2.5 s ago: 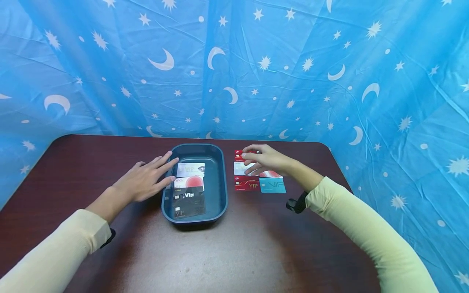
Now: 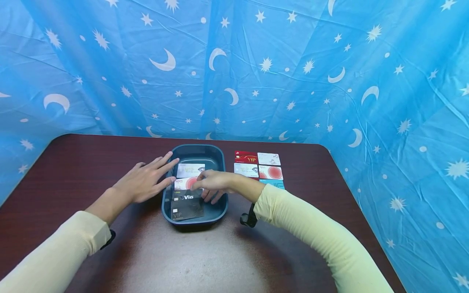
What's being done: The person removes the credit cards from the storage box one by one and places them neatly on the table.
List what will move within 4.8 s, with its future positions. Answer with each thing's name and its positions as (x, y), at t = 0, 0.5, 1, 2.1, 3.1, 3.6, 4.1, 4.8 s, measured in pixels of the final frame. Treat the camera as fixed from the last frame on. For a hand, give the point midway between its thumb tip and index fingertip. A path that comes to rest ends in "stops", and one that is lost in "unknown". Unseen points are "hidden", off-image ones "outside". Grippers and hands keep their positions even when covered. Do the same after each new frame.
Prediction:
black card with gold VIP lettering: (187, 211) (187, 208) (186, 207) (200, 185) (241, 174) (252, 184) (252, 200) (251, 202)
right hand: (187, 186) (186, 190) (184, 192) (202, 174) (245, 168) (257, 177) (256, 193) (255, 197)

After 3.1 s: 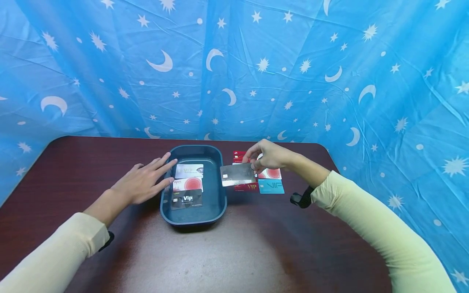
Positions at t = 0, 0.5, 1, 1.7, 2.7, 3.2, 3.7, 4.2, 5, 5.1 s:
black card with gold VIP lettering: (238, 174) (251, 183) (251, 200) (249, 202) (250, 201) (244, 202) stops
right hand: (243, 168) (255, 177) (254, 193) (253, 196) (252, 192) (240, 176) (205, 174) (197, 179) (186, 187) (185, 187)

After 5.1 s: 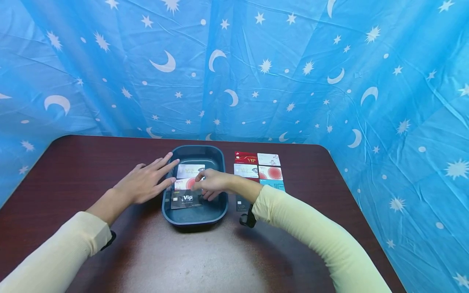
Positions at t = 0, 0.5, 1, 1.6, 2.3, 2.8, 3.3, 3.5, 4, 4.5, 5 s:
black card with white Vip lettering: (186, 199) (188, 196) (186, 196) (186, 194) (186, 195) (196, 181) (220, 168) (229, 167) (250, 173) (266, 187) (276, 196)
right hand: (187, 187) (187, 184) (187, 183) (184, 182) (185, 184) (198, 171) (223, 159) (233, 158) (255, 165) (270, 179) (280, 190)

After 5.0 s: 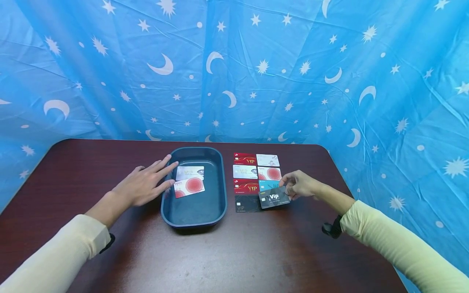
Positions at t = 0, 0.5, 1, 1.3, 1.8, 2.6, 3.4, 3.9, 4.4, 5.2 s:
right hand: (279, 190) (282, 195) (282, 197) (281, 198) (279, 193) (234, 150) (203, 156) (198, 157) (193, 163) (189, 169)

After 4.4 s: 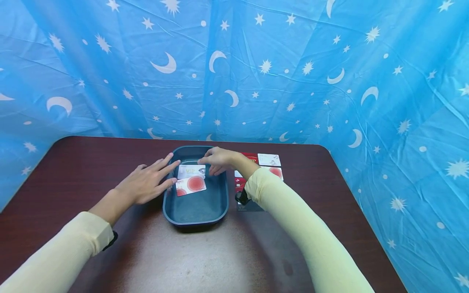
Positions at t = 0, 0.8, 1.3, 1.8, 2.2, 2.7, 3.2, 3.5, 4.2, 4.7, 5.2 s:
white card with red circle: (191, 186) (191, 186) (189, 186) (189, 186) (189, 185) (189, 184) (187, 184) (187, 181) (199, 184) (210, 181) (221, 178)
right hand: (195, 162) (191, 167) (190, 166) (190, 167) (189, 170) (191, 175) (191, 175) (191, 172) (202, 174) (214, 171) (226, 168)

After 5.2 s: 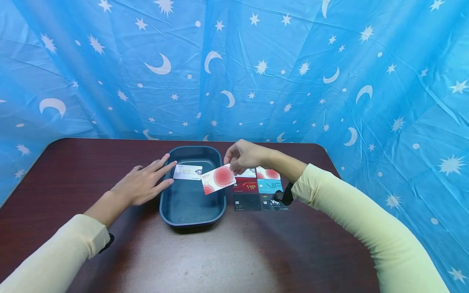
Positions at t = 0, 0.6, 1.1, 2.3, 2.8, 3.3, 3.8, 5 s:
white card with red circle: (218, 179) (229, 187) (246, 201) (252, 219) stops
right hand: (223, 169) (235, 176) (251, 191) (257, 213) (256, 215) (256, 216) (257, 214) (205, 161)

